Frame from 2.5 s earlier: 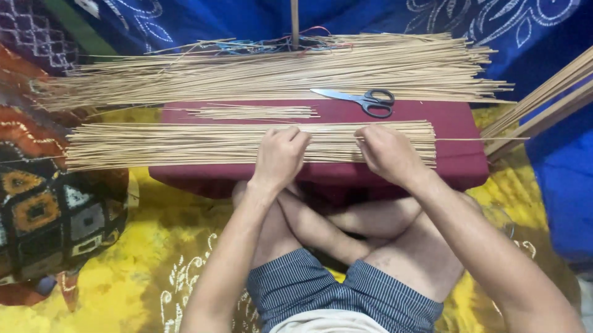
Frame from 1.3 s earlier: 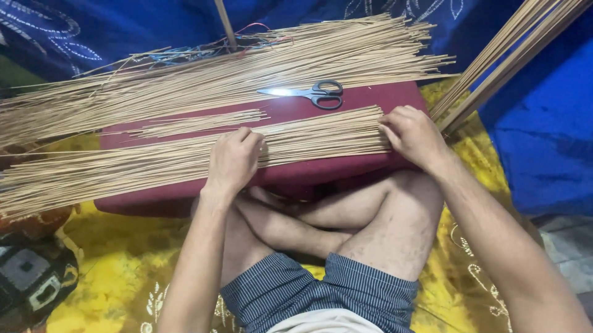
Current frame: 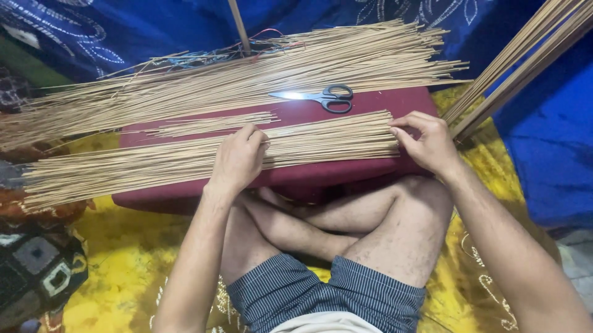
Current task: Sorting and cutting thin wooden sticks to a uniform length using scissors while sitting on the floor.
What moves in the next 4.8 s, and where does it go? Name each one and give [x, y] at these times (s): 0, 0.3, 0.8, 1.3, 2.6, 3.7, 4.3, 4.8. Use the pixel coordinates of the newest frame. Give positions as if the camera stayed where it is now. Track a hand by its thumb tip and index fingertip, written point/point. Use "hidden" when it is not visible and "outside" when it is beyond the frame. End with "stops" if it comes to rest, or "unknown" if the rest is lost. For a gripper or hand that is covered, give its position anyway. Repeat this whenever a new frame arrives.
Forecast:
long thin wooden sticks: [208, 155] [206, 157] [211, 166] [213, 171] [311, 164] [333, 173] [305, 162] [295, 164]
left hand: [264, 147]/[263, 143] [261, 151]/[262, 145] [268, 153]/[269, 156] [271, 156]/[270, 165] [292, 164]/[291, 166] [283, 162]/[283, 164] [262, 144]/[263, 129] [267, 148]/[275, 142]
right hand: [395, 132]/[392, 128] [395, 129]/[398, 120] [396, 132]/[405, 120] [407, 128]/[423, 112] [335, 171]/[325, 165] [325, 177]/[311, 170] [325, 171]/[316, 174] [336, 114]/[339, 109]

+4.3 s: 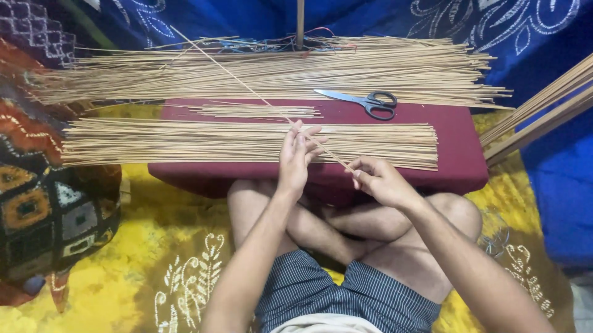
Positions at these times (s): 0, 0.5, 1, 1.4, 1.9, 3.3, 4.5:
black-handled scissors: [364, 102] [364, 102] [361, 103] [358, 125] [333, 133] [361, 104] [362, 102]
long thin wooden sticks: [338, 161] [326, 161] [334, 165] [344, 173] [345, 177] [388, 229] [414, 185]
left hand: [298, 136]/[300, 122] [300, 141]/[308, 137] [307, 142]/[317, 139] [306, 139]/[317, 134] [310, 140]/[322, 135] [310, 142]/[321, 137] [229, 120]/[248, 122]
right hand: [357, 173]/[346, 174] [374, 118]/[376, 114] [375, 120]/[384, 110] [363, 148]/[384, 134] [352, 144]/[365, 137] [376, 118]/[381, 105] [365, 166]/[362, 170]

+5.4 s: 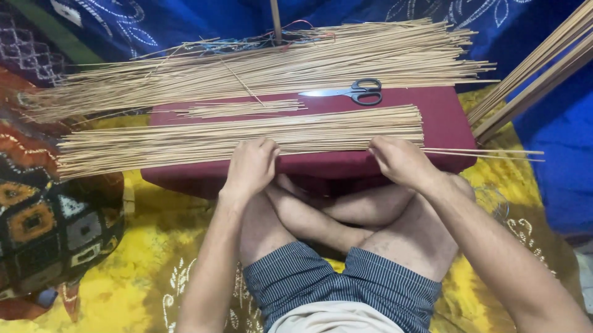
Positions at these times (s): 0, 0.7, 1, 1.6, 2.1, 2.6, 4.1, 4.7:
long thin wooden sticks: [361, 149] [282, 145] [233, 144] [245, 137] [250, 133] hidden hidden hidden
left hand: [275, 152]/[275, 151] [283, 147]/[283, 142] [310, 143]/[311, 142] [329, 124]/[331, 126] [325, 126]/[329, 124] [326, 130]/[325, 125] [218, 120]/[215, 116] [220, 124]/[221, 122]
right hand: [378, 153]/[373, 151] [389, 147]/[385, 145] [371, 147]/[367, 144] [432, 125]/[435, 113] [429, 125]/[432, 116] [426, 128]/[428, 121] [322, 104]/[323, 100] [259, 97]/[265, 96]

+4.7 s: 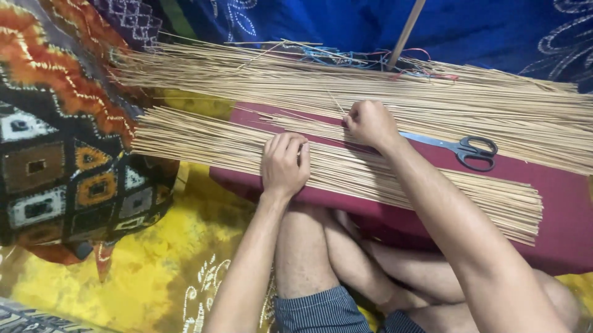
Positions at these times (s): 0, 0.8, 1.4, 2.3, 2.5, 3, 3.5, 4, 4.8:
short wooden stick piece: [341, 109] [328, 126] [323, 129] [321, 130] hidden hidden hidden hidden hidden
long thin wooden sticks: hidden hidden hidden hidden hidden [362, 111] [381, 114] [433, 163] [409, 185]
left hand: [306, 145]/[306, 143] [311, 146]/[310, 140] [312, 147]/[311, 142] [313, 148]/[310, 139] [313, 147]/[310, 139] [314, 147]/[310, 139] [313, 146]/[309, 139] [332, 161]/[330, 151] [331, 169]/[332, 164]
right hand: [346, 121]/[351, 121] [341, 140]/[340, 128] [334, 140]/[333, 130] [334, 144]/[332, 129] [344, 131]/[344, 121] [364, 114]/[365, 110] [383, 114]/[384, 112] [431, 164]/[430, 160] [499, 214]/[498, 209]

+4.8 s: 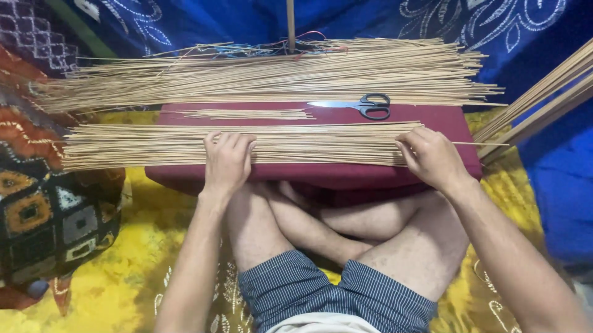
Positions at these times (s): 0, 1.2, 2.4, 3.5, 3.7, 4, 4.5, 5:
long thin wooden sticks: [324, 140] [231, 143] [227, 145] [225, 144] [226, 144] [225, 160] [221, 171] [223, 169]
left hand: [255, 142]/[256, 139] [313, 141]/[314, 142] [312, 143]/[309, 145] [313, 138]/[308, 140] [301, 143]/[298, 141] [313, 156]/[313, 152] [318, 159]/[318, 163] [323, 159]/[323, 164]
right hand: [401, 145]/[400, 141] [417, 146]/[417, 142] [414, 152]/[415, 146] [422, 149]/[420, 144] [413, 146]/[412, 138] [394, 150]/[400, 138] [395, 151]/[413, 131] [401, 150]/[417, 132]

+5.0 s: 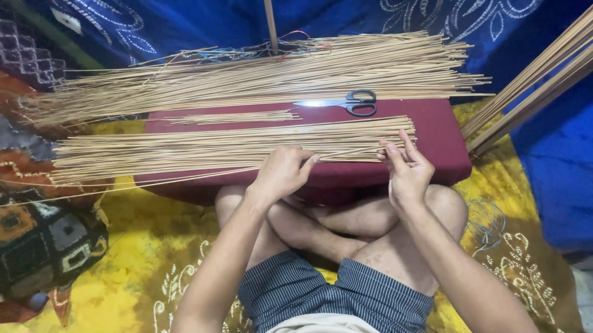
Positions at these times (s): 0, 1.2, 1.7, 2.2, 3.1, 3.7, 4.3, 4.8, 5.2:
long thin wooden sticks: [213, 174] [260, 154] [289, 158] [331, 166] [363, 200] [341, 183] [217, 118] [217, 100] [217, 98]
left hand: [312, 159]/[313, 165] [279, 158]/[278, 155] [302, 163]/[299, 160] [317, 165]/[318, 168] [265, 156]/[267, 152] [262, 141]/[274, 133] [272, 137]/[277, 127] [294, 144]/[299, 136] [310, 150]/[312, 138]
right hand: [390, 147]/[405, 128] [387, 161]/[377, 153] [361, 172]/[356, 170] [337, 177]/[330, 171] [314, 176]/[307, 174] [319, 174]/[313, 179] [330, 170]/[327, 182] [334, 173]/[325, 180] [345, 178]/[336, 186]

